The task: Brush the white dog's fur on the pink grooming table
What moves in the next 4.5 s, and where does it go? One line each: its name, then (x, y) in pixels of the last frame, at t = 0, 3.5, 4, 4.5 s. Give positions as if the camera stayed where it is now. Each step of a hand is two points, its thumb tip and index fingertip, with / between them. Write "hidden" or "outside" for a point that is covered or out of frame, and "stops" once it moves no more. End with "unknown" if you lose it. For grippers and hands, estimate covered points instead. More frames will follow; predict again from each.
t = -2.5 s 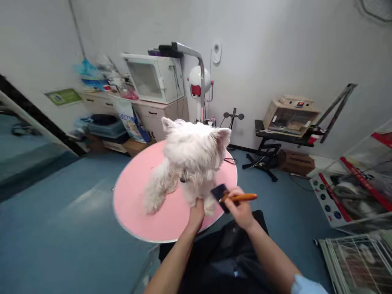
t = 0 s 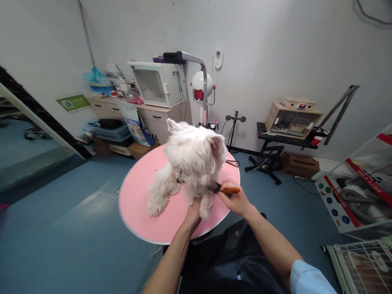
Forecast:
slicker brush with orange wooden handle: (222, 189) (221, 206) (217, 191) (211, 227)
fluffy white dog: (190, 165) hidden (195, 166) (199, 162)
right hand: (220, 197)/(220, 195) (223, 200)/(223, 197) (219, 192)/(218, 191) (203, 213)/(200, 216)

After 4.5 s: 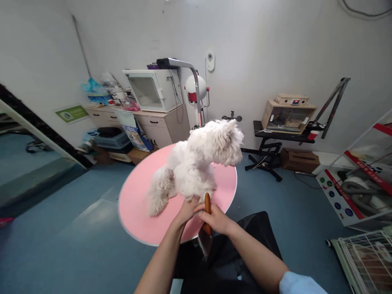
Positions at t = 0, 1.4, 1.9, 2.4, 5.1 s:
slicker brush with orange wooden handle: (206, 226) (212, 228) (228, 271) (224, 216) (208, 239)
fluffy white dog: (194, 163) (192, 163) (192, 164) hidden (201, 167)
left hand: (201, 193)/(201, 198) (206, 196)/(204, 193) (206, 195)/(203, 190) unknown
right hand: (199, 213)/(196, 217) (203, 222)/(208, 227) outside/(218, 281) (221, 216)/(213, 209) (200, 244)/(202, 238)

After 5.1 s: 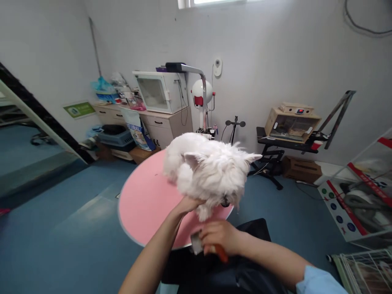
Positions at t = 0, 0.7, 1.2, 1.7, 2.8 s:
slicker brush with orange wooden handle: (209, 245) (211, 219) (215, 233) (221, 272) (242, 183)
fluffy white dog: (205, 170) (207, 163) (203, 166) (200, 168) (208, 156)
right hand: (200, 249)/(202, 243) (206, 205)/(204, 217) (207, 228)/(211, 239) (218, 274)/(215, 275) (234, 188)/(235, 188)

